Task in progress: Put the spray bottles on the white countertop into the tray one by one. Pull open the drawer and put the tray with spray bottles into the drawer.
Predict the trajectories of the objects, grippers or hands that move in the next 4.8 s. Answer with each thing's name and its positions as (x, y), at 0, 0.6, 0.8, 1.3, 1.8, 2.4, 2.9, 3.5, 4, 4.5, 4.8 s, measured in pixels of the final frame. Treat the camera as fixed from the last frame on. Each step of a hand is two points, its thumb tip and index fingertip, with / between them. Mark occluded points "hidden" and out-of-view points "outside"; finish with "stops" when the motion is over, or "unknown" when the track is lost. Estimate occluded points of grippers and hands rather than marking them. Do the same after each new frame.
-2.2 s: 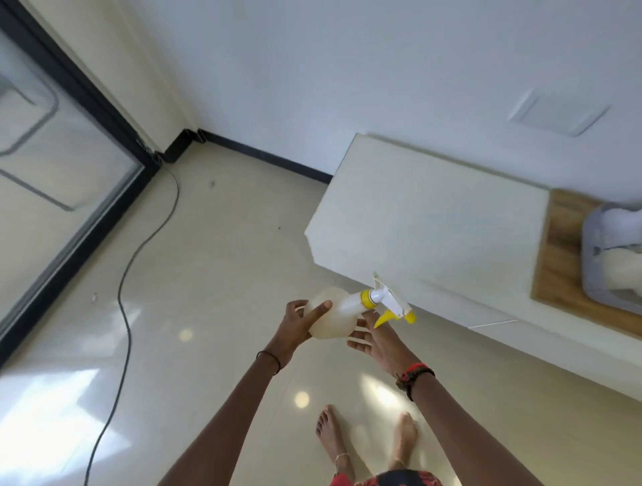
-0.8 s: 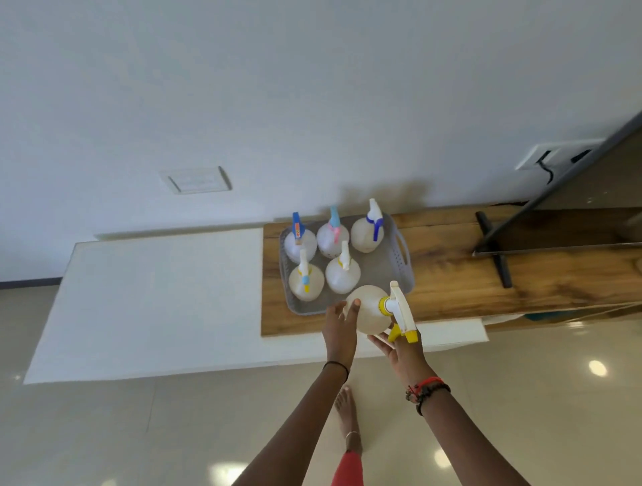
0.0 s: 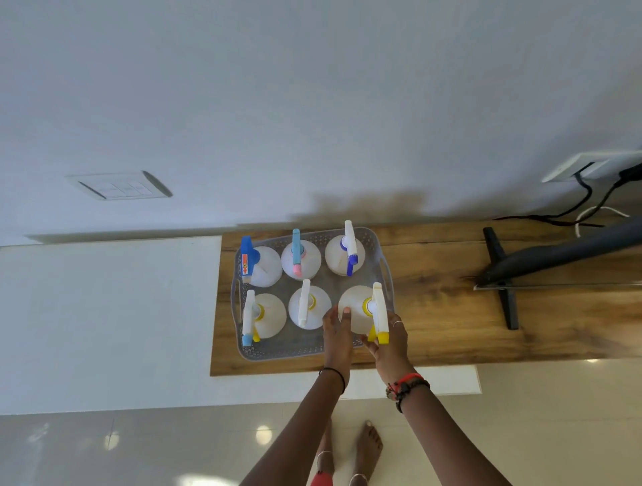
white spray bottle with yellow nozzle and trigger: (362, 309) (358, 301) stops
left hand: (347, 310)/(339, 305) (346, 312)/(341, 304) (345, 312)/(347, 307) (346, 312)/(348, 309) (332, 347)/(333, 338) (290, 417)/(296, 406) (269, 435)/(272, 428) (284, 428)/(289, 418) (281, 426)/(286, 415) (281, 425)/(286, 415) (290, 423)/(296, 414)
right hand: (377, 312)/(378, 311) (370, 302)/(371, 307) (370, 302)/(371, 306) (370, 299)/(369, 301) (381, 317)/(375, 320) (408, 391)/(408, 397) unknown

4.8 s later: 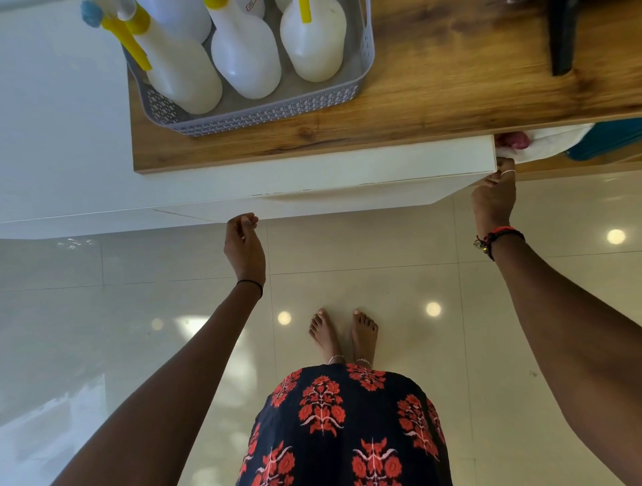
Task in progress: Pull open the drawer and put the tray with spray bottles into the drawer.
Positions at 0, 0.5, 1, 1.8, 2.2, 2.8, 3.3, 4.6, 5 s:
grey perforated plastic tray: (254, 66) (254, 66) (254, 66) (254, 66) (254, 66) (254, 66) (254, 66) (262, 46) (267, 55)
white drawer: (329, 197) (321, 210) (321, 223) (321, 252) (326, 269) (326, 282) (323, 287) stops
left hand: (243, 223)/(253, 217) (269, 245)/(268, 217) (267, 281)/(273, 246) (278, 309)/(286, 308) (288, 348)/(290, 348) (293, 378)/(293, 376) (257, 316)/(259, 309) (137, 51)/(147, 55) (140, 42)/(153, 57)
right hand: (485, 194)/(476, 169) (489, 215)/(489, 196) (336, 242)/(336, 225) (338, 308)/(340, 307) (342, 349)/(344, 345) (347, 378)/(345, 371) (347, 291)/(343, 293) outside outside/(361, 3)

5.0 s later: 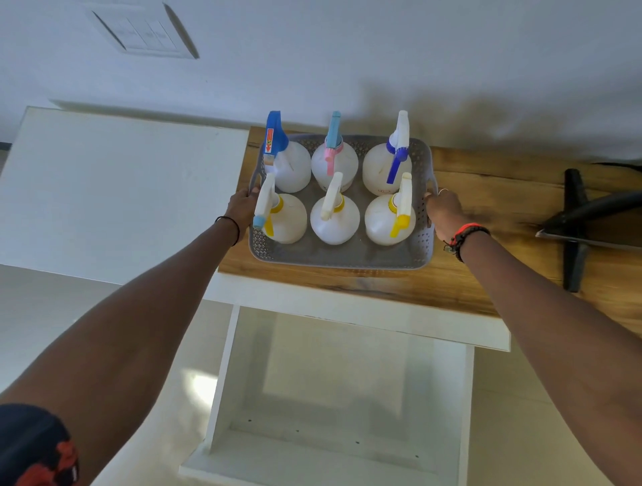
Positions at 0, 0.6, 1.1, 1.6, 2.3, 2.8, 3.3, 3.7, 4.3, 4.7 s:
white spray bottle with yellow nozzle and trigger: (390, 217) (392, 249) (395, 327) (393, 421) (392, 474) (387, 431) (378, 407) (375, 397) (373, 394) (371, 404)
grey perforated plastic tray: (343, 203) (342, 233) (340, 306) (339, 393) (343, 447) (346, 410) (343, 388) (341, 380) (341, 375) (338, 386)
left hand: (259, 193)/(262, 198) (251, 222)/(256, 221) (239, 293)/(249, 288) (232, 368)/(245, 357) (251, 421)/(262, 410) (268, 391)/(275, 385) (276, 371)/(281, 366) (279, 365)/(282, 360) (280, 364)/(280, 356) (269, 404)/(261, 384)
right hand: (430, 193)/(425, 196) (433, 226)/(426, 229) (439, 306)/(434, 307) (442, 395)/(431, 394) (436, 450)/(424, 442) (424, 412)/(415, 406) (411, 389)/(404, 385) (404, 380)/(398, 375) (402, 376)/(400, 370) (418, 416)/(423, 410)

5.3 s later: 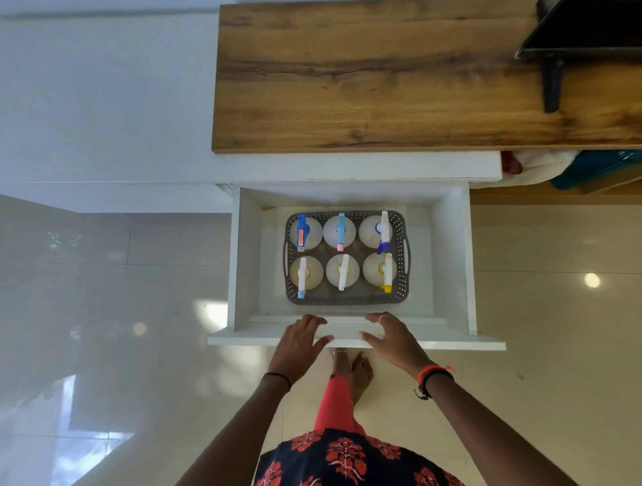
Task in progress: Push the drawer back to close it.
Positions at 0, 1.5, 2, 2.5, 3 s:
white spray bottle with yellow nozzle and trigger: (380, 270) (380, 209) (380, 199) (381, 190) hidden
grey perforated plastic tray: (346, 258) (347, 216) (348, 210) (350, 200) hidden
white drawer: (352, 269) (355, 230) (356, 221) (358, 210) (359, 193)
left hand: (330, 335)/(325, 321) (333, 264)/(318, 251) (302, 236)/(315, 250) (273, 225)/(311, 229) (274, 188)/(298, 204)
right hand: (361, 334)/(367, 317) (365, 260)/(378, 256) (410, 236)/(411, 248) (447, 218)/(417, 230) (457, 178)/(428, 198)

